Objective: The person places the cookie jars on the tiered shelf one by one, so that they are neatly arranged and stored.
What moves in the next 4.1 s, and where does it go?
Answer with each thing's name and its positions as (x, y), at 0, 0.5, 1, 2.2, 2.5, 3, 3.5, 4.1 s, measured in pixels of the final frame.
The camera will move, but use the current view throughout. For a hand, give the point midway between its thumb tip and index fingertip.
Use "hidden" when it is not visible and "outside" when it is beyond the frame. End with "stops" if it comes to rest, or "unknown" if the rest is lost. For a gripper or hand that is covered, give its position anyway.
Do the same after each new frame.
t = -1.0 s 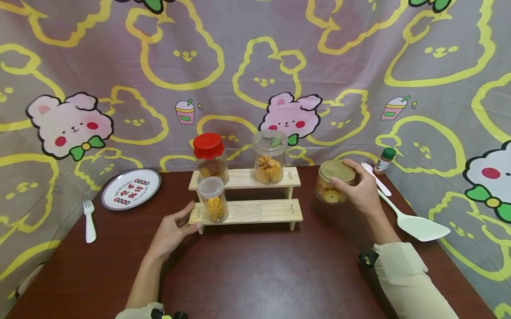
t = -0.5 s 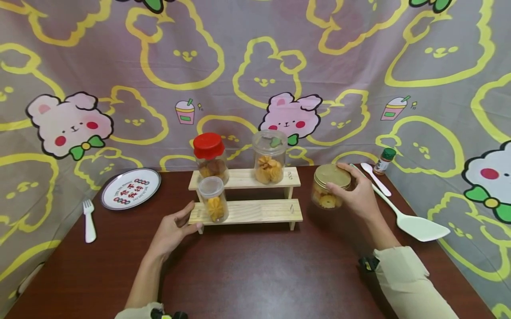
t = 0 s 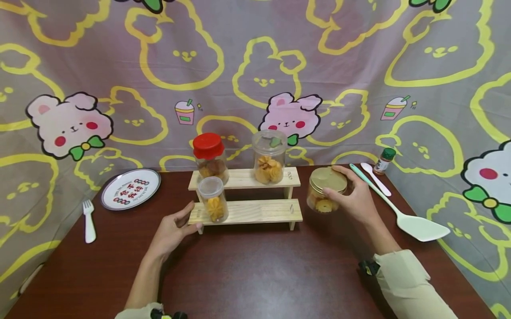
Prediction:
cookie jar with gold lid: (326, 190) (316, 194) (308, 198) (287, 203) (283, 204) (277, 204) (273, 203) (271, 202)
right hand: (329, 178) (319, 183) (309, 187) (288, 194) (283, 196) (277, 196) (272, 195) (269, 195)

